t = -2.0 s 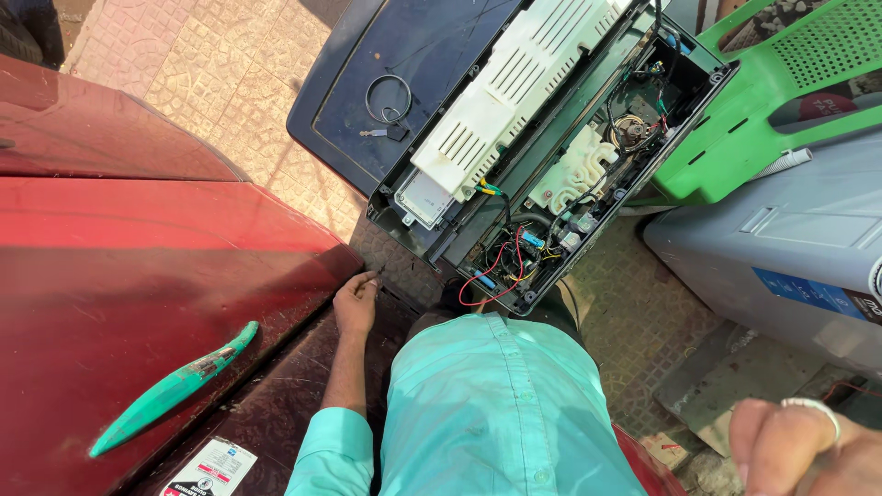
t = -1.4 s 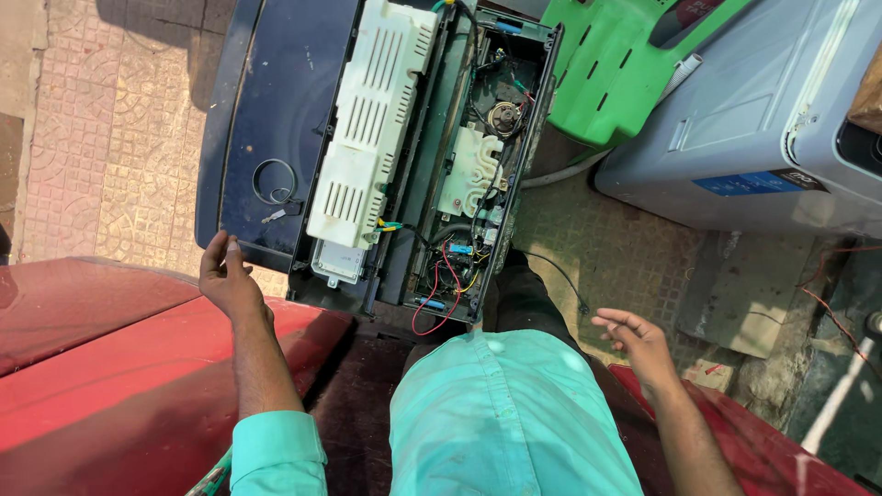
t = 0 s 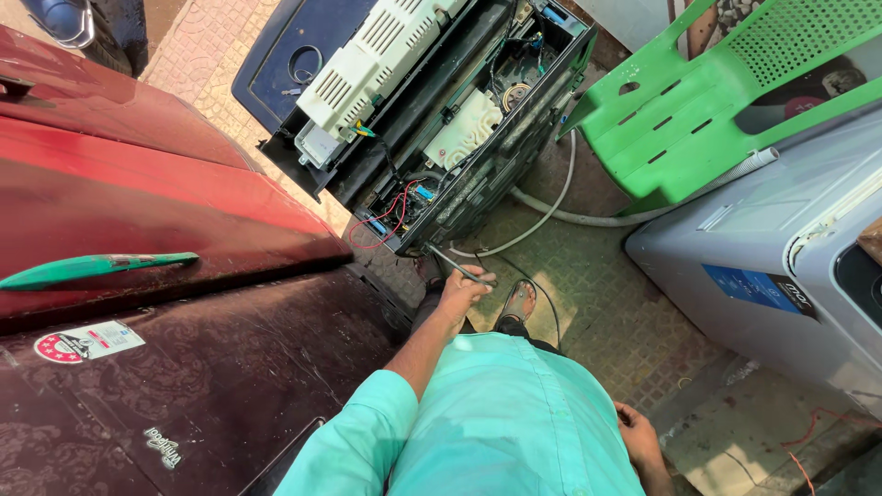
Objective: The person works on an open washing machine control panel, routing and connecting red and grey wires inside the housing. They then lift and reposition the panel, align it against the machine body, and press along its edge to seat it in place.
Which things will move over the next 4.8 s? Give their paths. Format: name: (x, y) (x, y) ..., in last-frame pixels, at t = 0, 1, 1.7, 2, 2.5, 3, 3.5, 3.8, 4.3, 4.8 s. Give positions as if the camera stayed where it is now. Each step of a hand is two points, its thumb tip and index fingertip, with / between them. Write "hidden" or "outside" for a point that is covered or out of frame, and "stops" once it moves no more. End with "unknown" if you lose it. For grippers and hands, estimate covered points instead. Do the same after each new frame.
grey power cord with plug: (466, 273) (488, 341) (448, 363) (418, 341) (464, 282) (354, 209) (356, 199) (369, 194) (358, 178) (352, 199)
left hand: (494, 281)/(484, 260) (407, 267)/(423, 261) (417, 284)/(404, 284) (379, 267)/(403, 271) (377, 256)/(401, 269) (254, 156)/(258, 178) (260, 201)/(268, 204) (281, 187)/(285, 184) (207, 41)/(238, 59) (211, 27)/(226, 46)
right hand: (599, 395)/(596, 387) (577, 349)/(581, 350) (610, 340)/(605, 342) (550, 294)/(551, 297) (487, 274)/(491, 277) (462, 277)/(469, 277) (449, 190)/(456, 189) (448, 183)/(454, 169) (447, 180)/(441, 175) (425, 185)/(420, 177)

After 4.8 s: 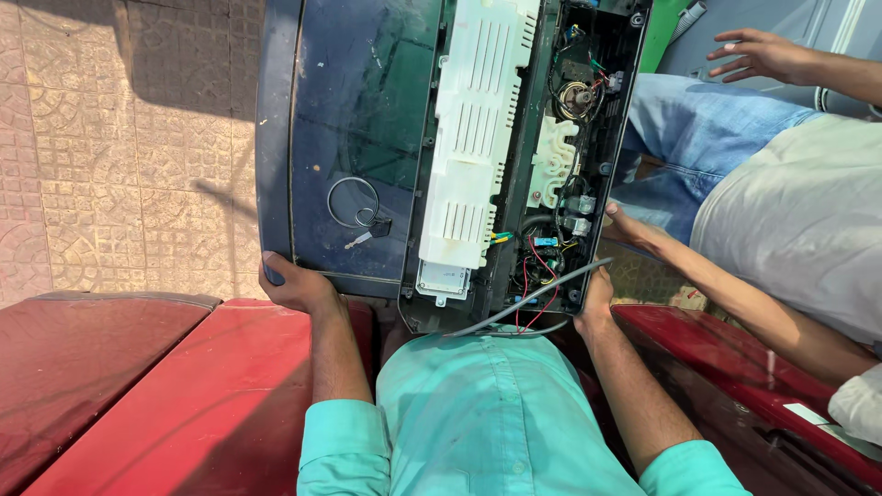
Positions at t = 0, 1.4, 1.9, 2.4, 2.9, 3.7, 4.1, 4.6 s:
grey power cord with plug: (521, 304) (504, 301) (572, 337) (627, 287) (723, 287) (758, 254) (769, 191) (717, 176)
dark blue top-load washing machine: (444, 145) (434, 142) (435, 142) (477, 153) stops
left hand: (258, 250)/(262, 250) (281, 258)/(281, 256) (292, 267)/(277, 267) (775, 308)/(779, 291) outside (809, 161)/(801, 156) outside outside
right hand: (590, 247)/(573, 240) (621, 268)/(603, 254) (714, 323)/(702, 314) (854, 275)/(849, 272) outside outside outside outside

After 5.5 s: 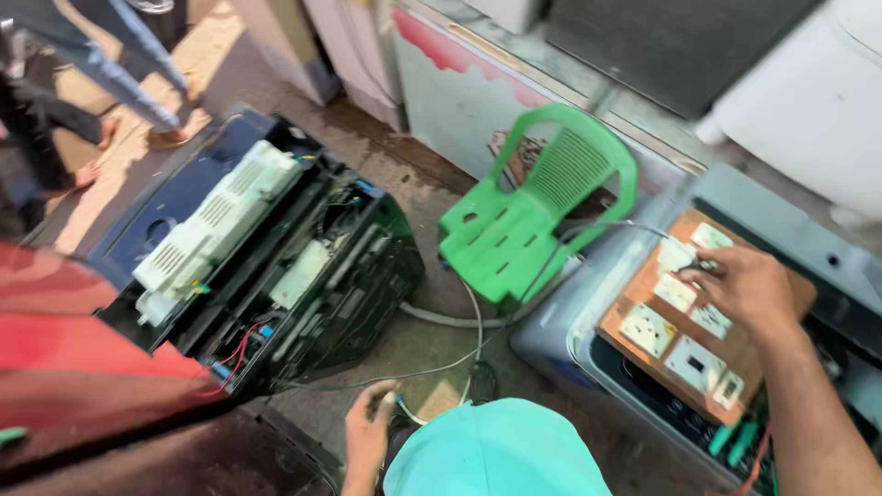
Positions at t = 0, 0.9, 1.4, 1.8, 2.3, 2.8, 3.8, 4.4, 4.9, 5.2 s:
grey power cord with plug: (531, 287) (507, 307) (482, 313) (482, 313) (482, 313) (482, 313) (482, 313) hidden hidden hidden
black control panel with white circuit housing: (214, 227) (214, 227) (214, 227) (214, 227) (214, 227) (214, 227) (214, 227) (221, 209) (224, 213) (237, 224)
left hand: (390, 399)/(393, 385) (405, 449)/(404, 439) outside outside (133, 420)/(139, 412) (72, 285)/(87, 280) (110, 278)/(129, 264) (157, 191)/(175, 191) (143, 197)/(169, 194) (166, 199)/(199, 198)
right hand: (684, 279)/(700, 258) (675, 293)/(678, 276) unknown

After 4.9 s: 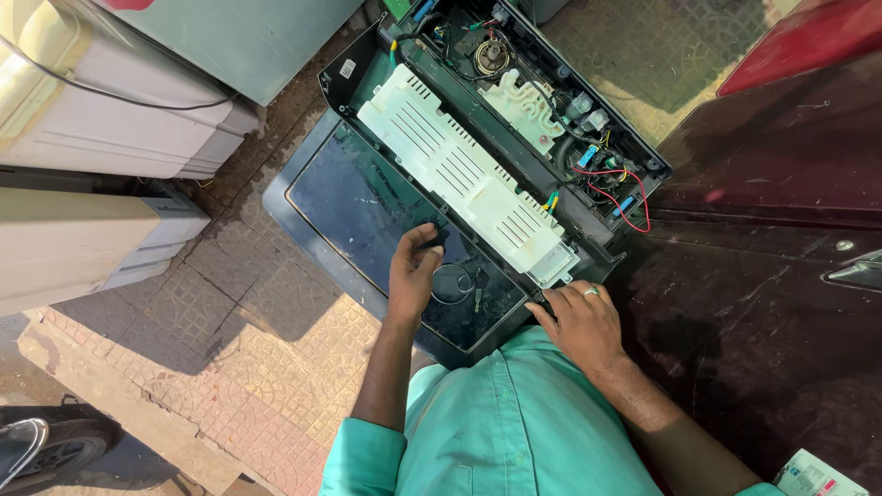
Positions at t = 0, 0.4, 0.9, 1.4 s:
left hand: (438, 249)/(430, 226) (446, 219)/(430, 203) (483, 210)/(461, 192) (508, 203)/(440, 179)
right hand: (533, 306)/(547, 293) (543, 297)/(544, 295) (584, 283)/(582, 285) (610, 307)/(654, 255)

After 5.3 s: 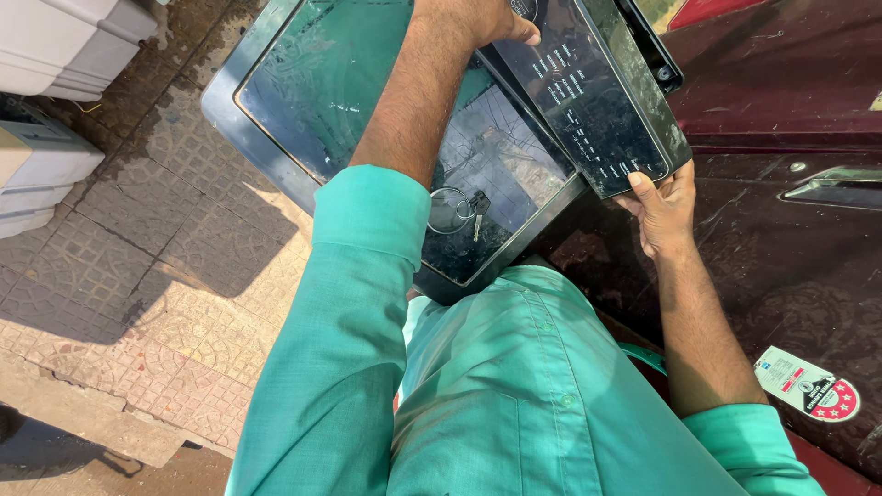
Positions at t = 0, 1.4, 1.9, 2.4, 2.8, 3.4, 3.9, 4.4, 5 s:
black control panel with white circuit housing: (565, 41) (558, 49) (557, 46) (560, 44) (551, 44) (539, 25) outside outside (567, 11)
right hand: (631, 171)/(658, 142) (626, 171)/(654, 143) (627, 169)/(655, 143) (629, 168)/(658, 140) (627, 172)/(664, 140) (626, 186)/(682, 144) (712, 166)/(742, 130) outside outside

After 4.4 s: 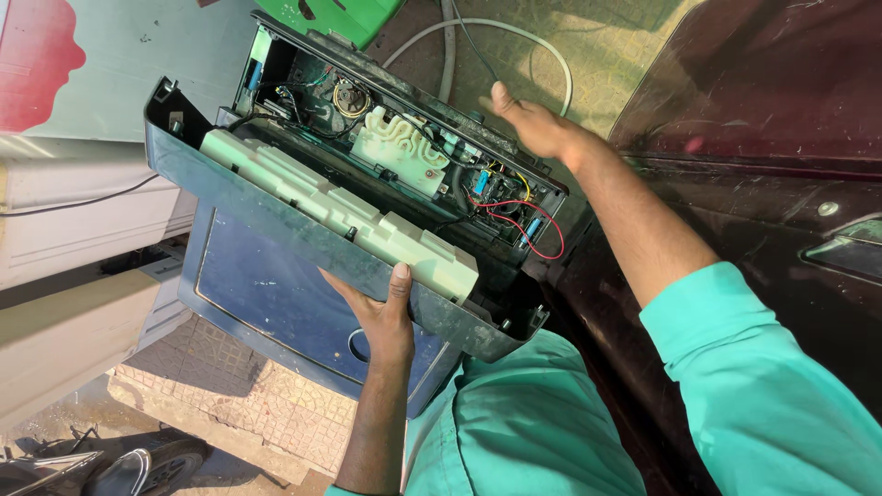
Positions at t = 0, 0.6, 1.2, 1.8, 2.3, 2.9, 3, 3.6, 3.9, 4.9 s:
black control panel with white circuit housing: (331, 237) (336, 241) (330, 241) (316, 243) (296, 243) (290, 269) (282, 265) (274, 260) (279, 263) (291, 267)
left hand: (404, 268)/(323, 256) (403, 270)/(323, 265) (400, 271)/(314, 264) (396, 277)/(306, 265) (389, 284)/(293, 271) (376, 294)/(280, 281) stops
right hand: (505, 86)/(491, 101) (472, 120)/(476, 121) (463, 124)/(474, 126) (463, 125)/(470, 124) (451, 130)/(460, 134) (430, 142)/(446, 152) (426, 146)/(440, 155) (422, 151)/(434, 161) (426, 145)/(439, 155) (428, 143)/(441, 150)

